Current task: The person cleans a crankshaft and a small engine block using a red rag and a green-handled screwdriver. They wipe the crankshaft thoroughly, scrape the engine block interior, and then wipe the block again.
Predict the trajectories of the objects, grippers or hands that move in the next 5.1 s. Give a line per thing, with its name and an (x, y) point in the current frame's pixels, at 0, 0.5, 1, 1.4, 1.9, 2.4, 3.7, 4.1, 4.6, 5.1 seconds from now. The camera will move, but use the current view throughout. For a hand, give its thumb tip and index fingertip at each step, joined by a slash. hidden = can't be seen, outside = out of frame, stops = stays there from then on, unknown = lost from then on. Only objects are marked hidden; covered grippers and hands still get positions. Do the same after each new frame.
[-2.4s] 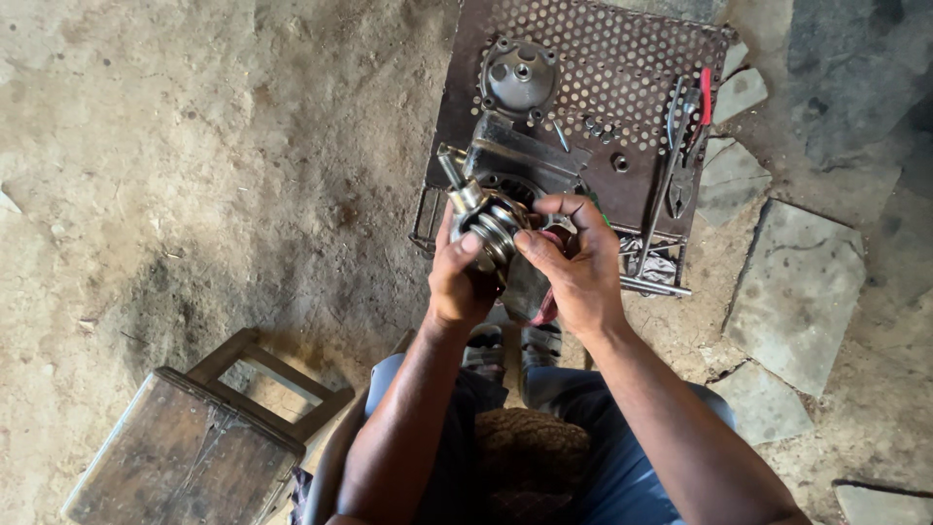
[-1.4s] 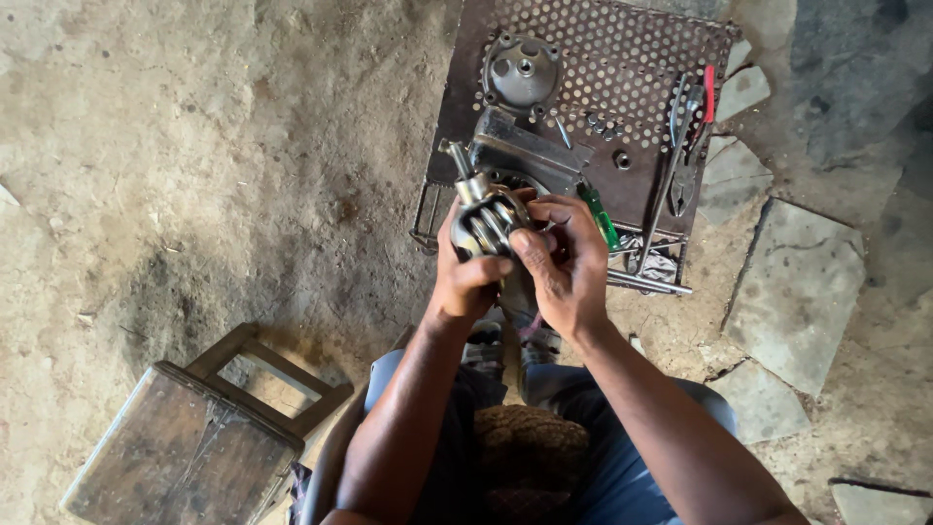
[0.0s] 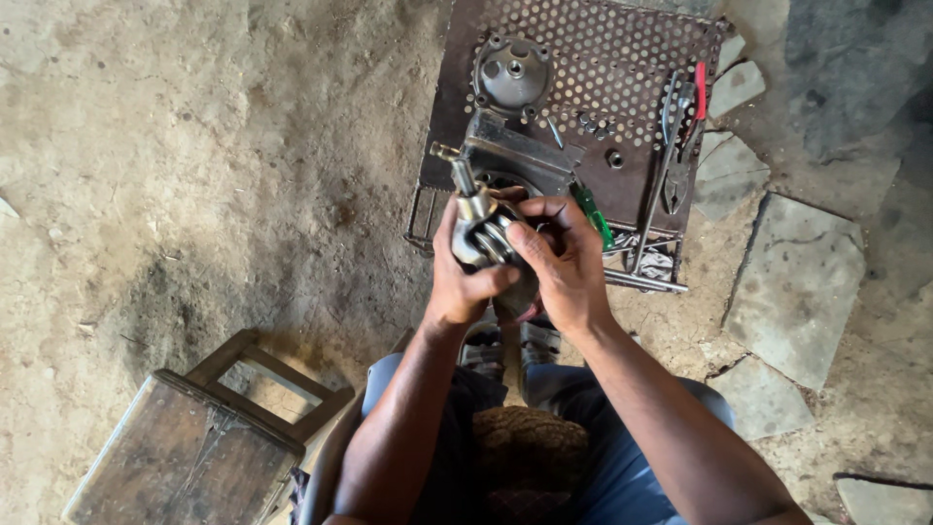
steel crankshaft with grooved roller: (488, 239) (486, 236) (479, 232) (490, 240) (494, 244) (484, 240) (485, 243) (480, 237) (483, 235) (468, 238)
red rag with grey patch: (522, 298) (516, 293) (517, 293) (523, 298) (526, 301) (516, 296) (518, 293) (519, 291) (524, 285) (529, 277)
left hand: (512, 272)/(501, 193) (465, 233)/(488, 190) (474, 249)/(487, 186) (516, 273)/(502, 195) (526, 278)/(506, 200) (468, 238)/(494, 190) (467, 231)/(495, 192) (499, 263)/(490, 196) (507, 267)/(494, 195) (449, 260)/(484, 192)
right hand: (516, 234)/(519, 217) (510, 241)/(512, 212) (506, 243)/(510, 211) (518, 233)/(523, 218) (521, 226)/(525, 218) (511, 240)/(516, 219) (512, 237)/(514, 216) (511, 239)/(514, 215) (525, 225)/(534, 232) (524, 241)/(529, 225)

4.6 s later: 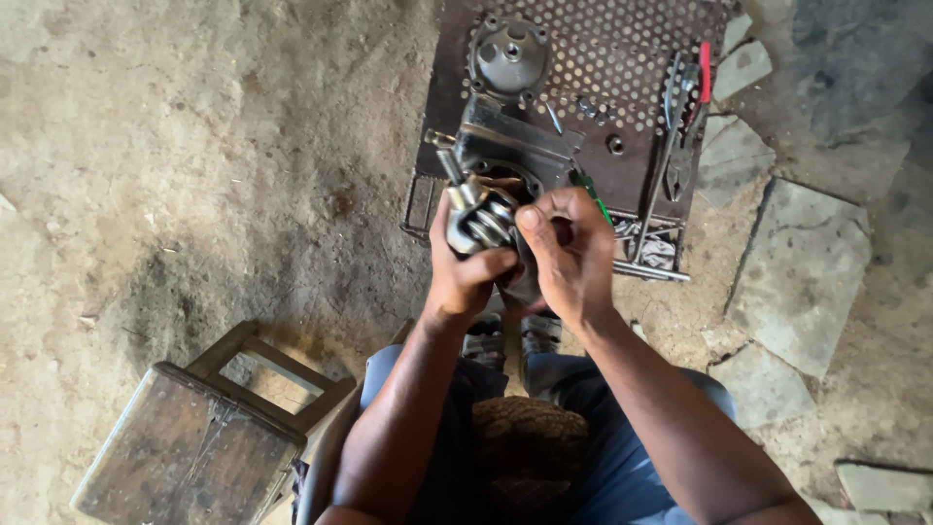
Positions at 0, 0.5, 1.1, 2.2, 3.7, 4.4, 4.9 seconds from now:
steel crankshaft with grooved roller: (483, 226) (467, 229) (468, 229) (450, 226) (461, 226) (475, 231) (466, 226)
red rag with grey patch: (525, 277) (529, 269) (526, 261) (501, 274) (503, 282) stops
left hand: (507, 259)/(493, 185) (447, 252)/(483, 182) (467, 262)/(485, 187) (404, 228)/(457, 175) (473, 265)/(487, 184) (453, 223)/(478, 183) (484, 268)/(474, 180)
right hand: (525, 215)/(535, 223) (524, 232)/(529, 216) (483, 249)/(485, 208) (496, 247)/(497, 236) (502, 232)/(496, 224) (507, 227)/(499, 221) (509, 227)/(504, 221)

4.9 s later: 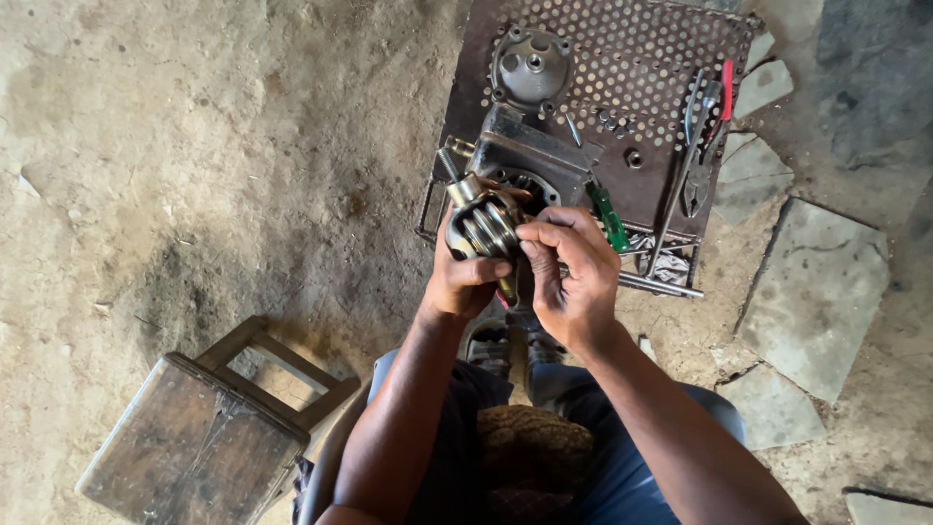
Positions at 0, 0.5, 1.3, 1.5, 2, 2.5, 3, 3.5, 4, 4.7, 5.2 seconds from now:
steel crankshaft with grooved roller: (484, 230) (497, 238) (493, 237) (494, 234) (488, 233) (476, 229) (471, 230) (489, 241) (494, 242) (525, 271) (526, 272)
red rag with grey patch: (520, 292) (527, 295) (525, 295) (528, 294) (541, 275) (542, 261) (543, 246) (537, 277) (587, 231) (564, 236) (568, 237)
left hand: (501, 272)/(495, 184) (521, 286)/(510, 197) (492, 246)/(504, 195) (513, 272)/(508, 196) (503, 275)/(503, 190) (463, 264)/(490, 183) (448, 264)/(481, 178) (501, 286)/(510, 193) (492, 288)/(509, 197) (536, 316)/(544, 216) (534, 319)/(546, 223)
right hand: (528, 233)/(524, 227) (536, 227)/(528, 222) (531, 234)/(523, 226) (536, 231)/(529, 224) (523, 244)/(519, 224) (500, 258)/(502, 248) (575, 213)/(580, 192) (529, 247)/(526, 229) (636, 196)/(642, 190) (557, 245)/(560, 232) (580, 216)/(579, 210)

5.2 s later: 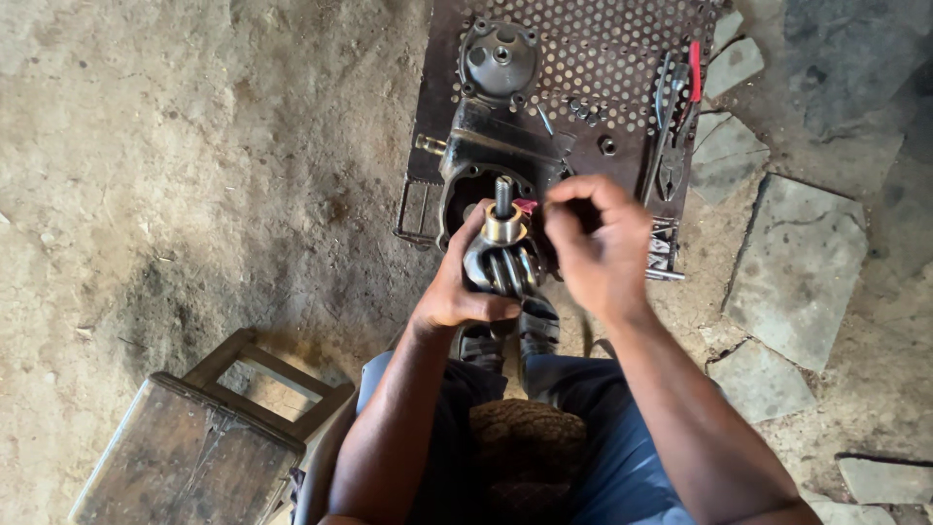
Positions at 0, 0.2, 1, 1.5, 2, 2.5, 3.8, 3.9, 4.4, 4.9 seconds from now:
steel crankshaft with grooved roller: (503, 264) (493, 258) (464, 247) (467, 245) (479, 257) (454, 242) (446, 242) (440, 244) (463, 238) (478, 216)
red rag with grey patch: (542, 226) (553, 218) (531, 265) (525, 254) (537, 271) (515, 261) (527, 243) (525, 252) (512, 263) (498, 262)
left hand: (513, 310)/(520, 213) (496, 304)/(505, 206) (434, 276)/(477, 194) (456, 274)/(482, 195) (475, 292)/(491, 200) (429, 269)/(459, 187) (412, 262)/(459, 187) (396, 265)/(452, 190) (439, 261)/(476, 173) (428, 203)/(464, 157)
right hand: (554, 204)/(551, 197) (566, 205)/(577, 188) (494, 244)/(496, 232) (511, 237)/(510, 220) (531, 246)/(539, 231) (518, 237)/(521, 220) (548, 215)/(543, 205) (542, 223)/(536, 206) (519, 235)/(514, 223) (515, 242)/(512, 220)

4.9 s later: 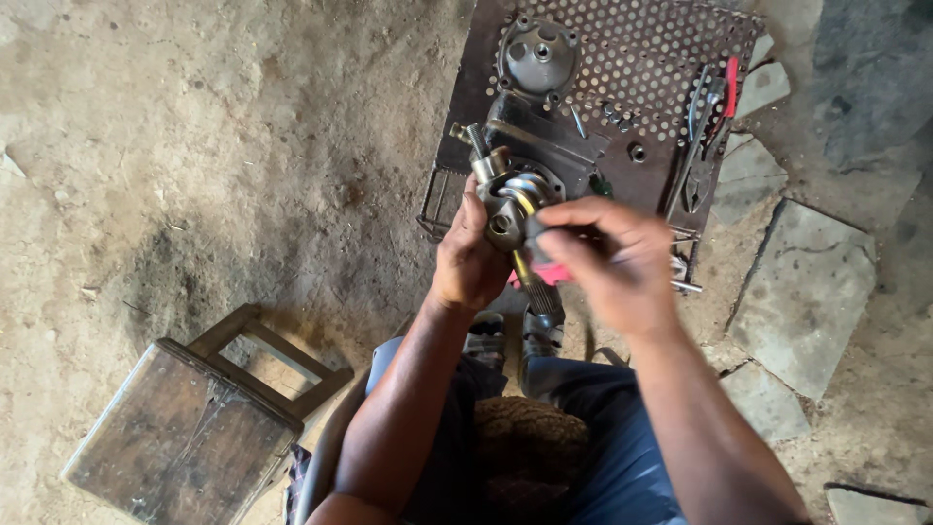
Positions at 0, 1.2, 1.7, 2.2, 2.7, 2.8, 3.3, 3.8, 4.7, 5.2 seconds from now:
steel crankshaft with grooved roller: (510, 213) (506, 206) (513, 216) (496, 200) (493, 212) (489, 212) (478, 194) (467, 203) (461, 203) (497, 206)
red rag with grey patch: (544, 260) (527, 263) (548, 259) (739, 197) (511, 310) (511, 310) (494, 298) (484, 292) (491, 297) (518, 325)
left hand: (464, 194)/(500, 153) (503, 220)/(477, 157) (517, 215)/(496, 161) (456, 185)/(475, 148) (455, 201)/(470, 163) (448, 198)/(464, 162) (439, 190)/(455, 145) (418, 180)/(445, 142) (439, 216)/(446, 158) (488, 237)/(526, 159)
right hand: (549, 243)/(550, 220) (525, 234)/(533, 222) (565, 249)/(543, 235) outside/(890, 163) (607, 224)/(597, 217) (603, 280)/(587, 274) (461, 252)/(457, 247) (478, 281)/(483, 276) (470, 264)/(499, 216) (512, 257)/(487, 255)

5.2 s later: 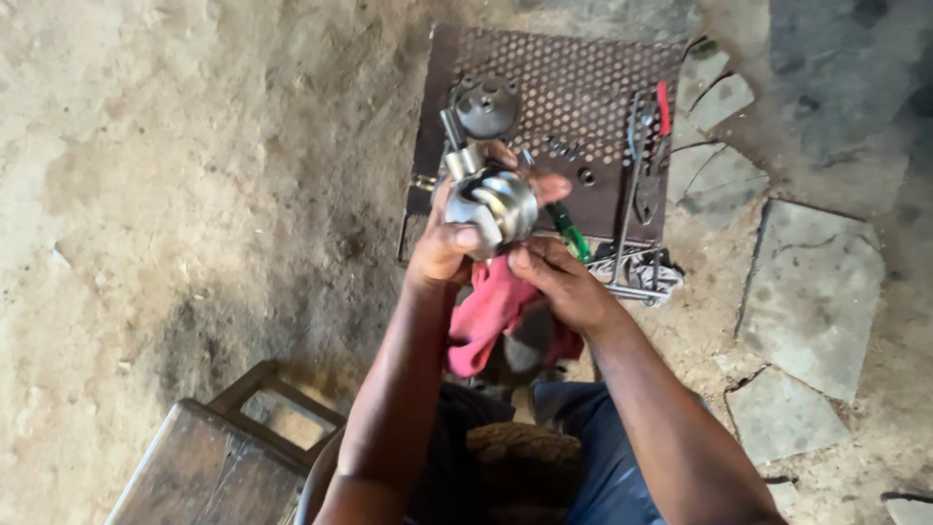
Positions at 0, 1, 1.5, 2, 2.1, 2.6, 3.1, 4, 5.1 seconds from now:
steel crankshaft with grooved roller: (488, 209) (434, 170) (391, 162) (421, 171) (400, 169) (390, 188) (426, 220) (459, 175) (488, 223)
red rag with grey patch: (499, 309) (509, 245) (495, 234) (516, 275) (532, 259) (536, 247) (561, 277) (599, 239) (565, 272)
left hand: (474, 235)/(508, 162) (411, 182)/(430, 104) (386, 165)/(372, 107) (391, 191)/(409, 101) (376, 192)/(383, 98) (400, 189)/(344, 144) (424, 290)/(376, 125) (447, 186)/(430, 120) (481, 271)/(516, 168)
right hand: (510, 256)/(489, 258) (596, 185)/(547, 187) (483, 246)/(482, 239) (515, 227)/(495, 226) (545, 211)/(524, 221) (545, 234)/(526, 223) (541, 220)/(509, 244) (575, 209)/(558, 207) (518, 296)/(512, 267)

